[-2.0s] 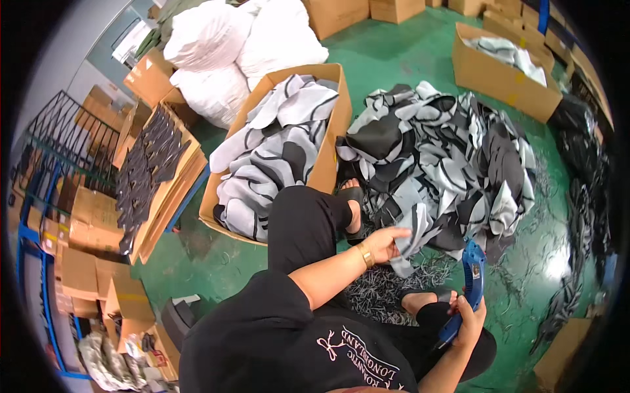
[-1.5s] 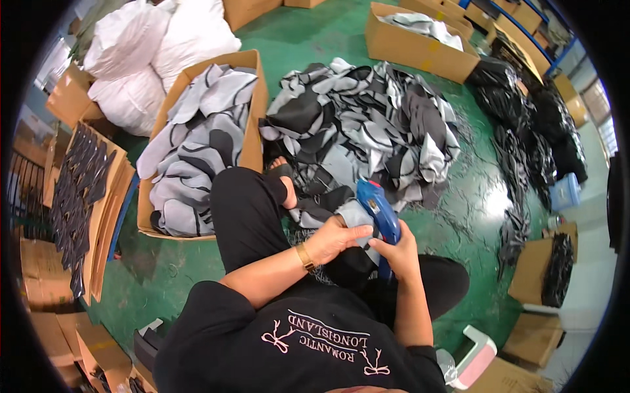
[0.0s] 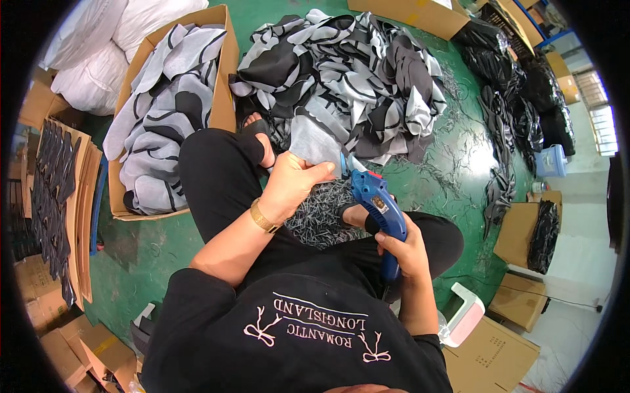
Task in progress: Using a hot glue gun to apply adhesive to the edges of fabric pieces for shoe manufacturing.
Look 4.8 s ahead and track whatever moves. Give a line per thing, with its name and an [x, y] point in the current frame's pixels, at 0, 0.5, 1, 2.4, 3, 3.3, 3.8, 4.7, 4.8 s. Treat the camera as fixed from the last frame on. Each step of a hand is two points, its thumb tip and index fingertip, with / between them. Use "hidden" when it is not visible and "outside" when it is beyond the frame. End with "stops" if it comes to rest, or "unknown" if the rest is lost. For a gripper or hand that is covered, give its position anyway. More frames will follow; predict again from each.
blue electric cutting tool: [386, 211] [395, 187] [383, 178] [391, 213] [375, 163] [403, 200] [392, 220] [399, 218] [398, 219]
gray and black fabric shoe upper: [317, 145] [339, 173] [336, 178] [333, 185] [346, 202] [337, 187] [336, 187] [342, 176] [339, 179]
left hand: [332, 163]/[335, 155] [336, 189]/[345, 176] [338, 164]/[341, 154] [338, 186]/[343, 171] [355, 195]/[361, 174] [346, 158]/[356, 148] [353, 158]/[363, 150] [348, 154]/[353, 141] [349, 157]/[352, 142]
right hand: [378, 236]/[380, 217] [386, 214]/[387, 196] [373, 205]/[381, 188] [383, 240]/[385, 219] [361, 201]/[375, 179] [399, 230]/[387, 210] [387, 252]/[373, 227] [394, 248]/[387, 228] [394, 249]/[387, 230]

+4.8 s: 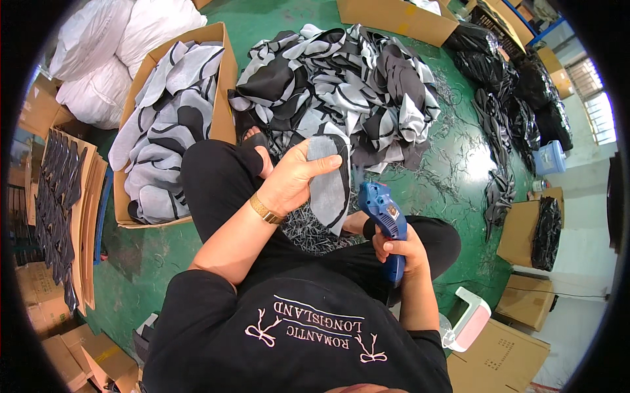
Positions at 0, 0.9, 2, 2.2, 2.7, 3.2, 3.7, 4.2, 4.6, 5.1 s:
blue electric cutting tool: [391, 218] [389, 203] [392, 220] [392, 219] [392, 218] [391, 222] [378, 177] [385, 178] [404, 198] [385, 218]
gray and black fabric shoe upper: [330, 181] [336, 166] [330, 157] [332, 162] [332, 165] [334, 176] [344, 191] [347, 185] [334, 162] [335, 151]
left hand: [338, 160]/[341, 146] [348, 182]/[353, 155] [340, 169]/[342, 152] [342, 174]/[344, 156] [339, 185]/[345, 166] [321, 199]/[332, 189] [348, 218]/[358, 204] [325, 153]/[342, 160] [332, 159]/[336, 150] [334, 159]/[335, 150]
right hand: [388, 247]/[381, 230] [387, 237]/[374, 221] [383, 247]/[393, 230] [386, 244]/[395, 226] [386, 247]/[389, 226] [388, 250]/[386, 224] [364, 210]/[379, 187] [373, 214]/[385, 191] [394, 225]/[399, 205] [376, 244]/[381, 223]

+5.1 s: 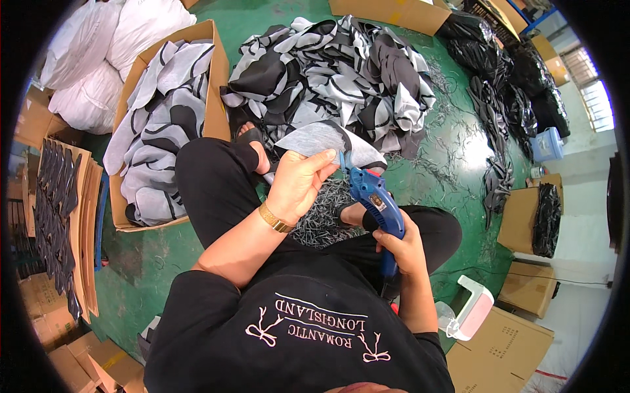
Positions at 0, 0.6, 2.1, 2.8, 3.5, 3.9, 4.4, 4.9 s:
blue electric cutting tool: [384, 208] [392, 204] [386, 217] [386, 213] [401, 154] [369, 161] [388, 222] [386, 225]
gray and black fabric shoe upper: [330, 142] [320, 147] [326, 142] [329, 144] [350, 168] [333, 173] [337, 170] [338, 167]
left hand: [329, 151]/[331, 141] [334, 159]/[340, 152] [331, 150]/[332, 146] [332, 156]/[333, 146] [352, 189]/[359, 171] [345, 172]/[350, 165] [335, 167]/[347, 156] [337, 169]/[350, 155]
right hand: [376, 235]/[380, 213] [387, 231]/[388, 209] [378, 245]/[384, 225] [378, 242]/[382, 220] [386, 187]/[396, 169] [361, 198]/[372, 176] [388, 251]/[380, 236] [384, 254]/[378, 238]

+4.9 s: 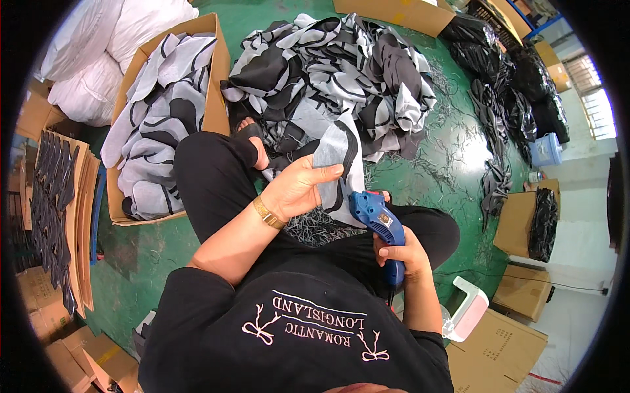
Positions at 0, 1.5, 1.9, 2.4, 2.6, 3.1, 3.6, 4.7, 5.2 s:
blue electric cutting tool: [386, 224] [375, 160] [396, 192] [382, 215] [383, 212] [383, 210] [381, 205] [416, 167] [412, 169]
gray and black fabric shoe upper: [340, 165] [349, 191] [342, 184] [325, 159] [323, 160] [330, 181] [327, 201] [184, 49] [184, 49]
gray and black fabric shoe upper: [287, 160] [287, 160] [287, 160] [287, 160] [287, 160] [287, 160] [287, 160] [287, 160] [305, 169]
left hand: [338, 167]/[351, 154] [351, 194]/[361, 185] [334, 166]/[341, 163] [329, 163]/[334, 156] [330, 168]/[334, 158] [329, 181]/[335, 172] [320, 196]/[329, 186] [185, 72]/[178, 68] [285, 180]/[286, 178]
right hand: [383, 253]/[377, 237] [365, 194]/[378, 175] [387, 220]/[391, 204] [376, 240]/[379, 224] [377, 238]/[379, 221] [379, 237]/[378, 216] [378, 233]/[377, 211] [411, 185]/[406, 177] [409, 184]/[404, 182]

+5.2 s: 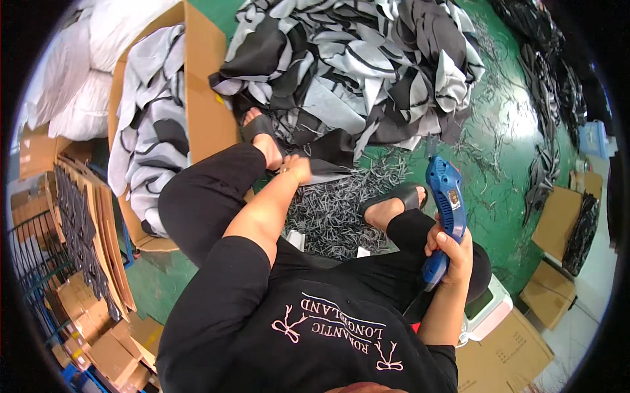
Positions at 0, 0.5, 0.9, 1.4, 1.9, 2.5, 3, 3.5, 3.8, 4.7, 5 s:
blue electric cutting tool: [450, 206] [439, 202] [426, 202] [395, 222] [413, 224] [419, 220] [377, 229] [409, 265] [397, 277] stops
gray and black fabric shoe upper: [327, 160] [333, 167] [371, 209] [344, 297] [340, 318] [307, 288] [327, 275] [295, 262] [290, 264] [292, 274] [292, 277]
left hand: [305, 173]/[307, 168] [315, 162]/[316, 155] [356, 190]/[353, 186] [354, 240]/[356, 238] [313, 314]/[331, 305] [298, 210]/[317, 203] [351, 264]/[356, 234] [331, 229]/[332, 210] [327, 226]/[327, 206] [334, 241]/[330, 213] [332, 247]/[329, 219]
right hand: [441, 235]/[438, 217] [429, 231]/[429, 212] [411, 233]/[422, 208] [384, 253]/[391, 224] [405, 247]/[400, 222] [405, 245]/[409, 222] [358, 263]/[389, 227] [392, 295]/[407, 267] [385, 306]/[400, 283] stops

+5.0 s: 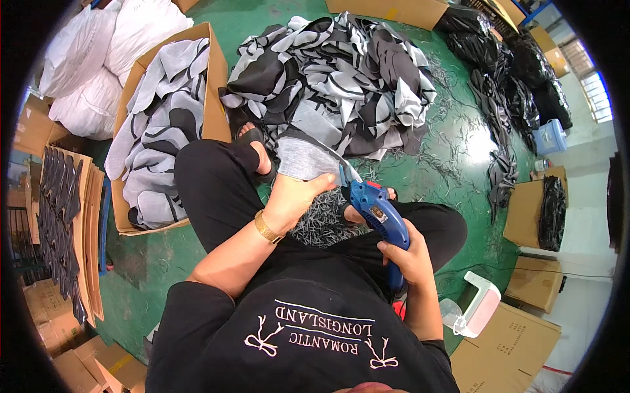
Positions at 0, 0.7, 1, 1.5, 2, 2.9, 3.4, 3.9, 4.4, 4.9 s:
blue electric cutting tool: [384, 216] [389, 197] [362, 169] [382, 208] [381, 211] [373, 154] [401, 195] [386, 215] [397, 199] [399, 204]
gray and black fabric shoe upper: [311, 159] [326, 176] [327, 179] [310, 157] [316, 172] [341, 192] [337, 179] [333, 186] [341, 181] [335, 164]
left hand: [330, 175]/[326, 156] [331, 196]/[335, 165] [341, 191]/[343, 171] [314, 160]/[314, 148] [320, 171]/[326, 156] [348, 204]/[355, 177] [342, 156]/[350, 145] [341, 156]/[354, 146] [346, 168]/[355, 149] [340, 156]/[345, 144]
right hand: [379, 245]/[385, 226] [380, 226]/[383, 206] [353, 206]/[369, 180] [379, 236]/[382, 216] [379, 241]/[382, 221] [364, 192]/[378, 169] [397, 223]/[387, 207] [387, 245]/[377, 229] [395, 229]/[382, 213] [398, 233]/[386, 216]

